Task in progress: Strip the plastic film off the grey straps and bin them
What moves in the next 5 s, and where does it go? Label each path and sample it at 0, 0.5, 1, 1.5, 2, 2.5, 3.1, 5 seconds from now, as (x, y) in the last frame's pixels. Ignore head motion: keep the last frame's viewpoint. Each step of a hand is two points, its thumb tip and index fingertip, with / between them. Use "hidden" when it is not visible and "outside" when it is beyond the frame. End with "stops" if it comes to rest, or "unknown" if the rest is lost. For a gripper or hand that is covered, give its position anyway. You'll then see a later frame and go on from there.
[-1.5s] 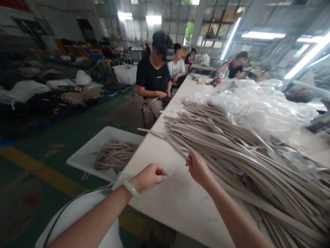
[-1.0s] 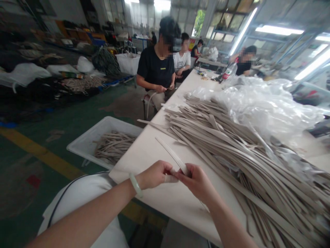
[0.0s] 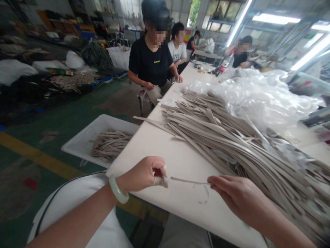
grey strap: (219, 185) (214, 183) (203, 192) (186, 182) (204, 198) (218, 217) (208, 213) (196, 188)
clear plastic sleeve: (162, 178) (163, 185) (149, 179) (133, 158) (132, 176) (150, 196) (147, 197) (196, 188)
left hand: (170, 185)/(166, 182) (168, 183)/(167, 186) (170, 183)/(169, 185) (166, 175)/(164, 177) (181, 189)/(178, 191) (217, 217)/(215, 221) (196, 207)/(197, 209) (182, 182)/(179, 164)
right hand: (213, 187)/(207, 186) (209, 184)/(205, 186) (187, 191)/(189, 191) (184, 182)/(185, 188) (209, 205)/(214, 215) (228, 237)/(226, 239) (217, 221)/(211, 218) unknown

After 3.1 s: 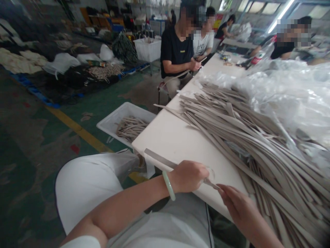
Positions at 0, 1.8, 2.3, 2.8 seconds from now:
grey strap: (211, 185) (204, 166) (220, 164) (204, 129)
clear plastic sleeve: (162, 164) (204, 166) (220, 164) (204, 129)
left hand: (202, 178)/(202, 180) (192, 159)/(191, 145) (162, 142)/(164, 138) (178, 136)/(176, 135)

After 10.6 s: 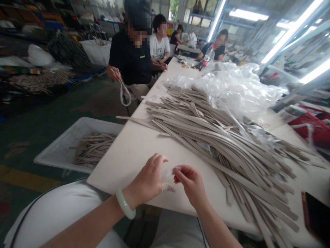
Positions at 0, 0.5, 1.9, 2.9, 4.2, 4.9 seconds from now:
clear plastic sleeve: (168, 176) (157, 184) (124, 190) (133, 205) (142, 217) (148, 222)
grey strap: hidden hidden (215, 174) (212, 185) (207, 196) (197, 202)
left hand: (170, 178)/(168, 166) (172, 179)/(164, 179) (155, 165)/(153, 168) (168, 196)/(167, 195) (177, 204)/(178, 201) (183, 207)/(182, 205)
right hand: (173, 169)/(173, 174) (167, 166)/(173, 181) (206, 173)/(200, 172) (197, 186)/(203, 192) (204, 195)/(212, 202) (199, 208)/(207, 208)

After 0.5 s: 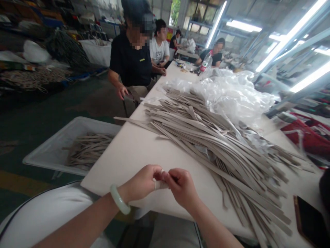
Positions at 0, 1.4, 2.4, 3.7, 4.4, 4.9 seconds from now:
clear plastic sleeve: (155, 187) (121, 194) (129, 210) (138, 222) (144, 228) (154, 223)
grey strap: hidden (213, 178) (210, 189) (204, 200) (194, 206) (192, 213)
left hand: (170, 183)/(162, 183) (153, 168)/(151, 171) (165, 200)/(164, 199) (175, 208)/(176, 205) (181, 211)/(179, 209) (186, 213)/(184, 211)
right hand: (165, 169)/(171, 185) (204, 176)/(198, 176) (195, 190)/(201, 196) (201, 199)/(209, 206) (197, 212)/(204, 212) (189, 218)/(196, 219)

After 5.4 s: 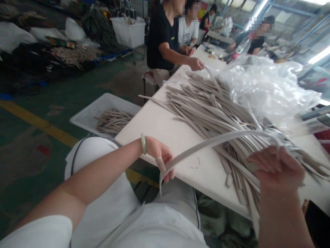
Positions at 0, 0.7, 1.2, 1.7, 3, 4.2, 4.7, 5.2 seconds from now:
clear plastic sleeve: (211, 141) (194, 126) (202, 125) (208, 111) (138, 105) hidden hidden hidden
grey strap: (219, 138) (199, 127) (204, 125) (210, 111) (140, 105) hidden hidden hidden
clear plastic sleeve: hidden hidden hidden hidden hidden hidden (183, 141) (164, 149)
left hand: (171, 174)/(175, 178) (157, 127)/(157, 122) (183, 155)/(176, 152) (181, 151)/(175, 155) (141, 110)/(139, 110) unknown
right hand: (271, 147)/(264, 153) (238, 149)/(236, 152) (183, 142)/(181, 148) (181, 138)/(179, 143) (154, 171)/(156, 174) (221, 138)/(219, 136) (167, 158)/(163, 156) unknown

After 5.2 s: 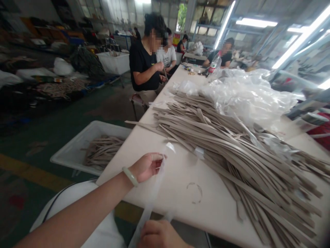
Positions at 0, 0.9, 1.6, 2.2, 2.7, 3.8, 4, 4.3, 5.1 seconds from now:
clear plastic sleeve: (155, 189) (192, 175) (173, 180) (162, 205) (126, 217) (125, 210) (124, 207) (123, 208) (138, 211)
grey strap: hidden hidden hidden hidden hidden (214, 197) (215, 199) (212, 195) (209, 186)
left hand: (164, 157)/(165, 159) (166, 212)/(167, 208) (164, 162)/(156, 166) (162, 200)/(162, 198) (151, 167)/(148, 172) (156, 177)/(148, 185) (157, 179)/(150, 186) (158, 188)/(153, 196) (167, 202)/(162, 208)

